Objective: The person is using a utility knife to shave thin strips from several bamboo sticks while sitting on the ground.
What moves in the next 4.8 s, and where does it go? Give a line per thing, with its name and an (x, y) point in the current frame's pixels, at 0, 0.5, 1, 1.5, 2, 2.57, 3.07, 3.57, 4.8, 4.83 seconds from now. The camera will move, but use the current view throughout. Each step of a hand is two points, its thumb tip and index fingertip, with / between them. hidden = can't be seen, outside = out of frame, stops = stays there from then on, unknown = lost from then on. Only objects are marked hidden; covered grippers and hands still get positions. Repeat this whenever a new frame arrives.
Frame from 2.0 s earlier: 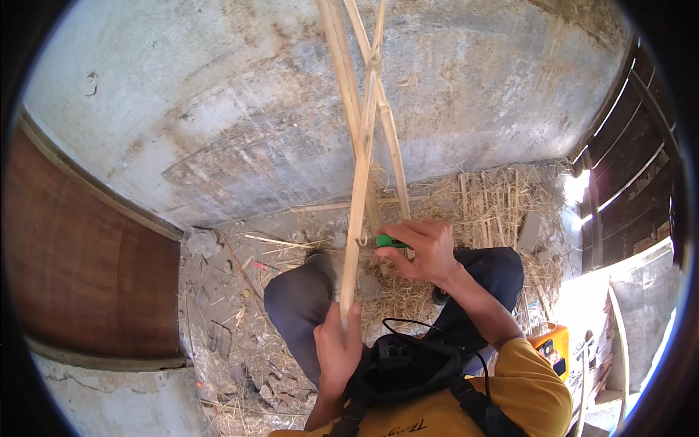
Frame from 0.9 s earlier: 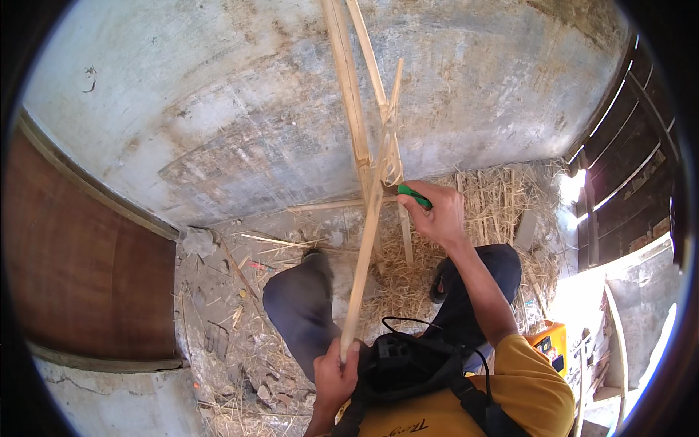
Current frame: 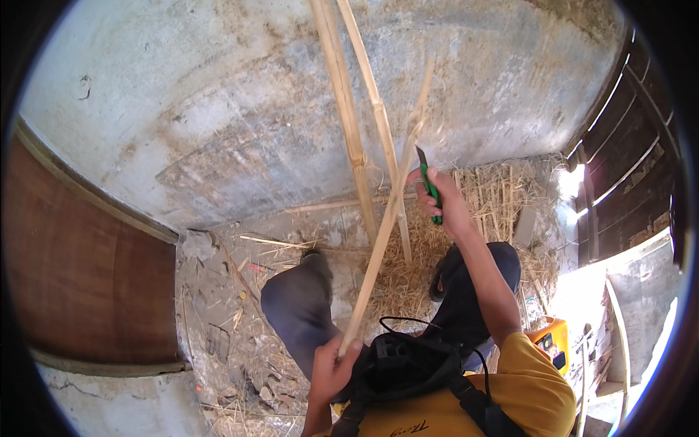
long flat bamboo strip: (389, 213) (392, 190) (393, 181) (356, 166) (348, 167) (345, 165) (332, 173) (348, 166) (338, 165) (338, 166)
green utility knife: (429, 185) (422, 200) (436, 189) (379, 273) (373, 271) (376, 245) (417, 202) (375, 273) stops
left hand: (361, 340)/(356, 345) (382, 314)/(373, 313) (357, 317)/(366, 330) (342, 299)/(360, 311) (339, 295)/(355, 314) (343, 306)/(354, 327) (327, 305)/(341, 330) (344, 302)/(354, 317) (339, 296)/(356, 312) (338, 296)/(356, 312)
right hand: (428, 168)/(408, 184) (395, 214)/(391, 202) (414, 187)/(402, 179) (372, 290)/(374, 265) (367, 285)/(370, 262) (385, 234)/(392, 216) (404, 206)/(405, 200) (368, 287)/(371, 268) stops

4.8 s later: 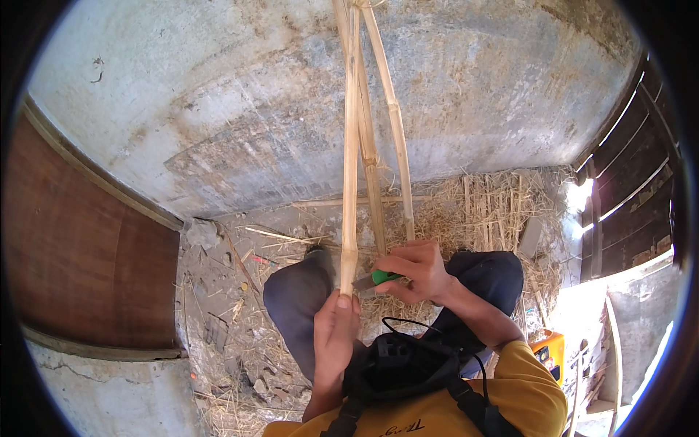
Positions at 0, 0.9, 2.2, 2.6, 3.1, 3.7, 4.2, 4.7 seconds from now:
left hand: (343, 295)/(359, 312) (349, 303)/(365, 306) (344, 307)/(354, 325) (346, 304)/(356, 314) (346, 307)/(350, 311) (346, 307)/(343, 318) (343, 304)/(351, 323) (350, 307)/(345, 318)

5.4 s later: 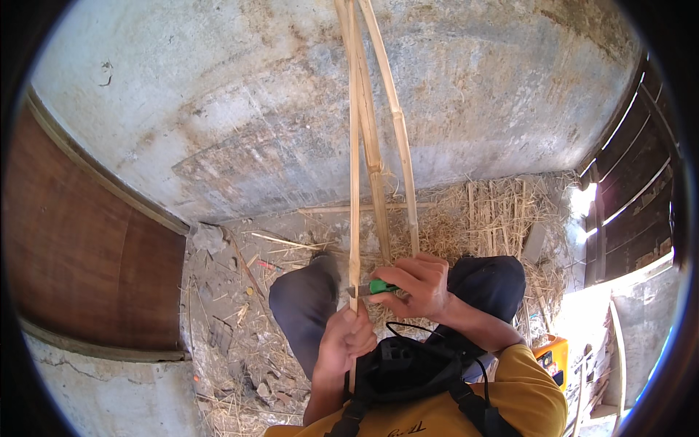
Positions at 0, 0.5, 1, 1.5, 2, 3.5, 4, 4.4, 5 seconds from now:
long flat bamboo strip: (354, 169) (362, 167) (354, 166) (353, 166) (349, 165) (360, 164) stops
left hand: (348, 308)/(355, 327) (352, 307)/(349, 316) (353, 305)/(358, 321) (354, 306)/(355, 319) (356, 300)/(359, 311) (356, 302)/(356, 314) (350, 307)/(359, 319) (350, 302)/(349, 305) (354, 306)/(357, 315)
right hand: (369, 296)/(379, 276) (372, 290)/(382, 271) (371, 291)/(380, 271) (370, 290)/(380, 271) (370, 287)/(381, 268) stops

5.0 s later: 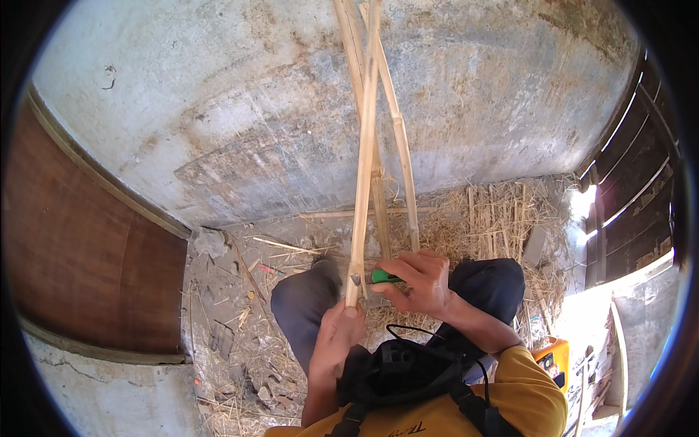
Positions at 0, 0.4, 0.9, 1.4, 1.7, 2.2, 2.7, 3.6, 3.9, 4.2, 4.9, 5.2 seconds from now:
long flat bamboo strip: (365, 167) (367, 167) (376, 167) (373, 168) (381, 166) (379, 168) (383, 169) (389, 181) (363, 177) stops
green utility knife: (381, 276) (382, 278) (384, 276) (384, 278) (389, 273) (388, 273) (390, 272) (434, 206) (433, 204) (430, 200) (437, 218) (417, 241)
left hand: (355, 308)/(359, 317) (353, 311)/(356, 318) (351, 308)/(352, 309) (352, 314)/(356, 328) (351, 310)/(350, 315) (355, 315)/(357, 331) (356, 321)/(361, 334) (361, 323)/(365, 337) (355, 311)/(362, 323) (356, 310)/(362, 323) (356, 309)/(364, 319) (353, 305)/(358, 325)
right hand: (371, 287)/(381, 266) (373, 288)/(381, 267) (375, 285)/(384, 266) (376, 288)/(384, 266) (377, 283)/(387, 264) (379, 282)/(388, 262) (378, 282)/(389, 260) (425, 211)/(433, 202) (428, 210)/(432, 204) (430, 206)/(423, 207) (430, 206)/(424, 217) (402, 251)/(396, 230)

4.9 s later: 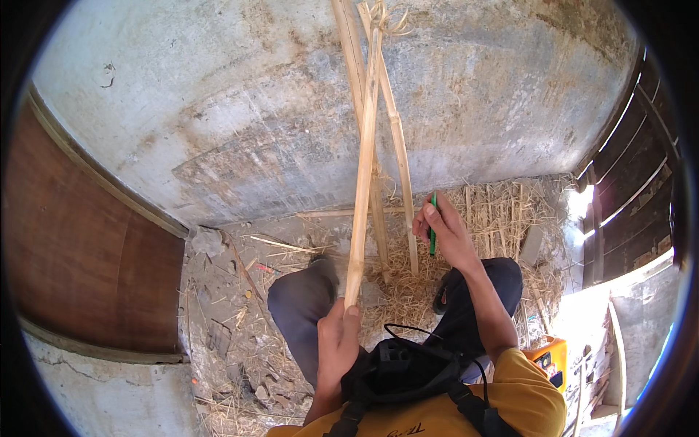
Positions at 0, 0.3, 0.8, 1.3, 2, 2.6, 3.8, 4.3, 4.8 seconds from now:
long flat bamboo strip: (364, 173) (359, 172) (350, 169) (356, 169) (354, 169) (354, 170) (351, 169) (358, 170) (351, 168)
green utility knife: (434, 216) (413, 238) (378, 281) (376, 289) (376, 286) (376, 283) stops
left hand: (353, 307)/(360, 317) (350, 303)/(355, 323) (350, 300)/(357, 320) (351, 303)/(362, 316) (352, 305)/(366, 300) (350, 305)/(359, 323) (351, 309)/(353, 320) (345, 310)/(349, 330) (348, 313)/(353, 325)
right hand: (427, 204)/(420, 215) (399, 249)/(393, 228) (374, 295)/(372, 270) (373, 302)/(371, 276) (371, 299)/(374, 273) (369, 293)/(374, 267) stops

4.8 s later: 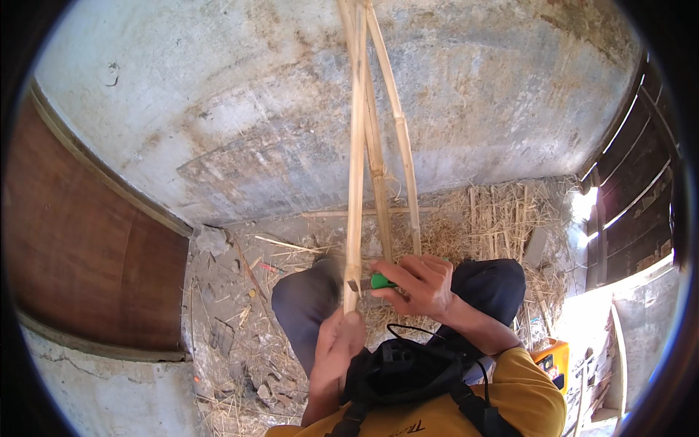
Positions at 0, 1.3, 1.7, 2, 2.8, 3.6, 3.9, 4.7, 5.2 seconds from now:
long flat bamboo strip: (356, 169) (356, 170) (357, 169) (366, 171) (372, 175) (392, 179) (406, 182) (372, 177) (371, 175)
green utility knife: (380, 281) (380, 282) (379, 278) (380, 286) (421, 265) (405, 272) (415, 263) (434, 221) (392, 277)
left hand: (352, 313)/(357, 326) (351, 313)/(355, 325) (353, 309)/(357, 316) (346, 315)/(351, 334) (362, 305)/(365, 315) (370, 308)/(371, 311) (372, 314)/(376, 327) (359, 313)/(365, 322) (362, 310)/(364, 312)
right hand: (371, 292)/(377, 264) (373, 292)/(376, 265) (373, 290)/(376, 262) (372, 295)/(374, 268) (387, 280)/(388, 259) (393, 279)/(391, 272) (396, 275)/(394, 275) (423, 226)/(424, 205) (386, 289)/(388, 269)

